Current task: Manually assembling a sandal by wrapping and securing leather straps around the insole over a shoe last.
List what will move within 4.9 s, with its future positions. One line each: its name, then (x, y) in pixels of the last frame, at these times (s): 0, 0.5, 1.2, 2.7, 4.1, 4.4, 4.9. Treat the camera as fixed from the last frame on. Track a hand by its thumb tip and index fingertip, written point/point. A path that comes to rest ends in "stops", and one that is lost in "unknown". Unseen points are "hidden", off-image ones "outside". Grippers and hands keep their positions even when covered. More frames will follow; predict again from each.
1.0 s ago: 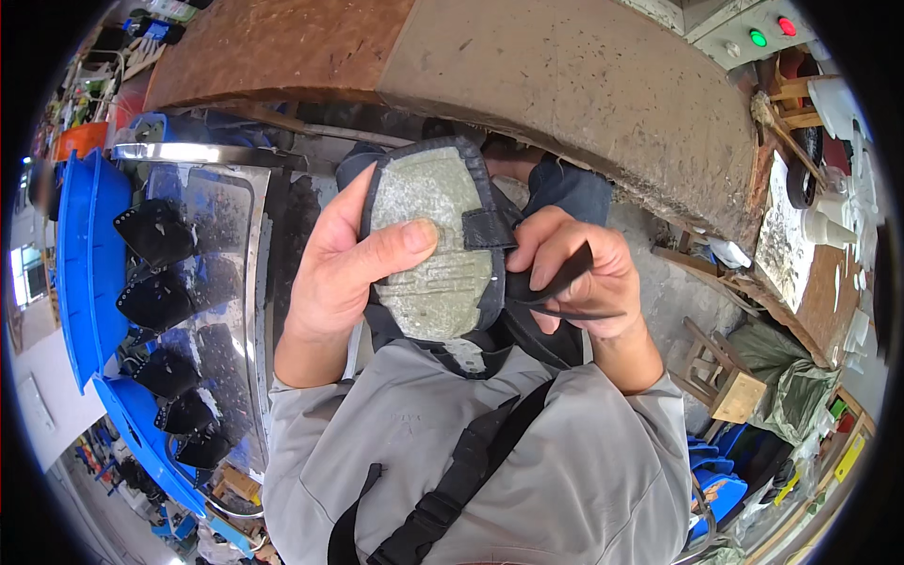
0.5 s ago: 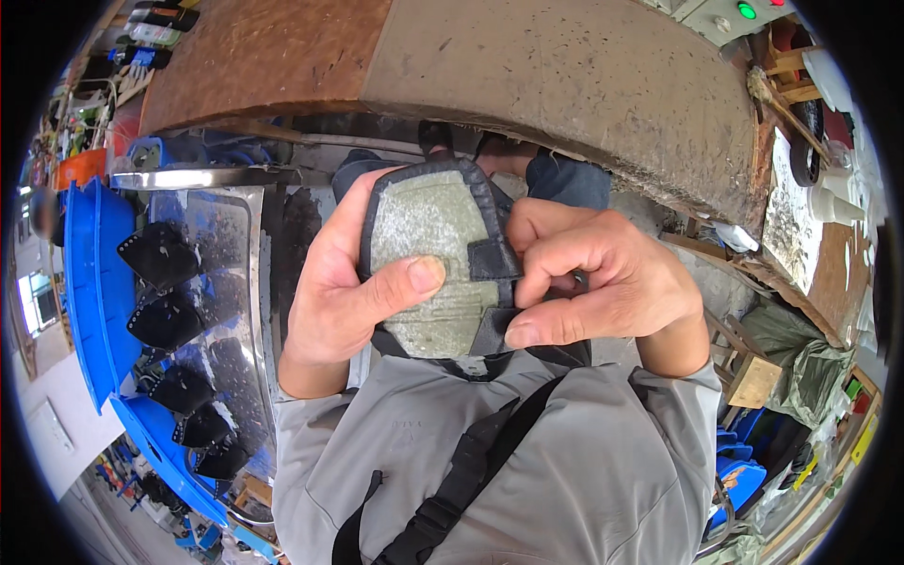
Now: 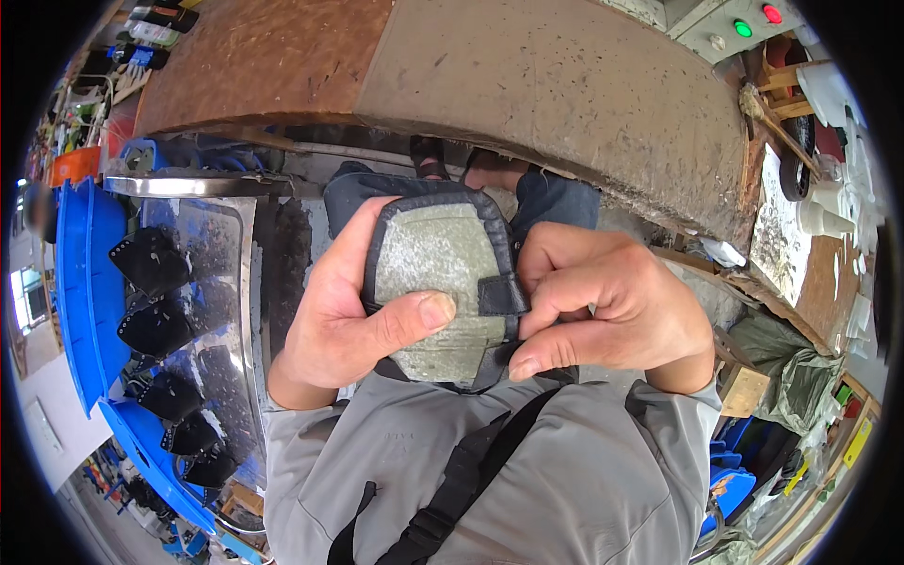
black strapped sandal on a shoe last: (444, 299) (445, 303) (445, 293) (418, 298) (429, 292) (437, 293) (433, 285)
left hand: (445, 304)/(439, 207) (456, 312)/(456, 228) (455, 280)/(462, 215) (374, 246)/(414, 196) (387, 237)/(433, 185) (400, 236)/(443, 187) (401, 250)/(443, 189)
right hand: (522, 372)/(530, 342) (525, 374)/(533, 346) (507, 336)/(545, 307) (509, 343)/(485, 304) (496, 371)/(499, 306) (536, 343)/(500, 317) (494, 342)/(516, 330)

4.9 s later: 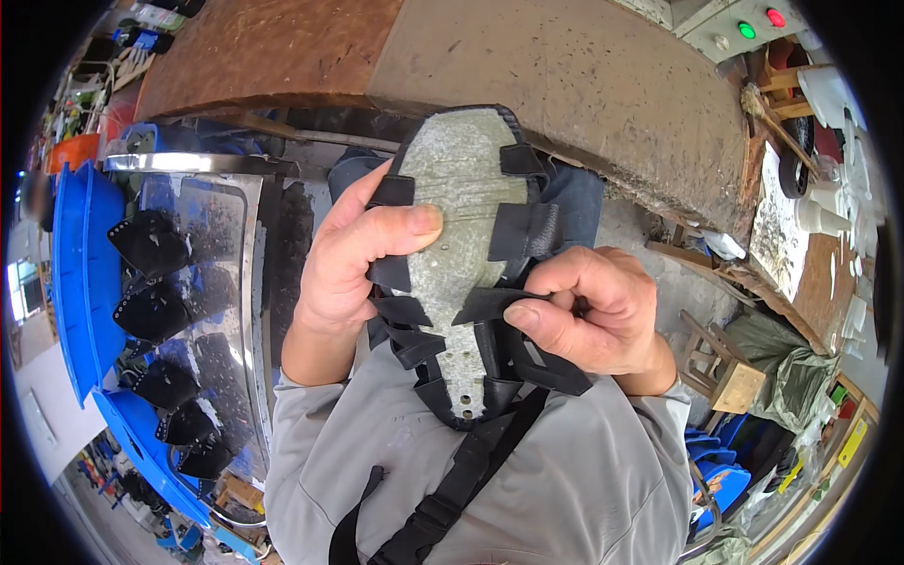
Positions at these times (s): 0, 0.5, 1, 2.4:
black strapped sandal on a shoe last: (455, 254) (450, 256) (459, 254) (425, 260)
left hand: (425, 216)/(464, 162) (414, 218)/(457, 161) (438, 209)/(469, 166) (382, 225)/(438, 162)
right hand: (514, 313)/(536, 301) (508, 302)/(538, 299) (503, 289)/(548, 287) (539, 336)/(503, 321)

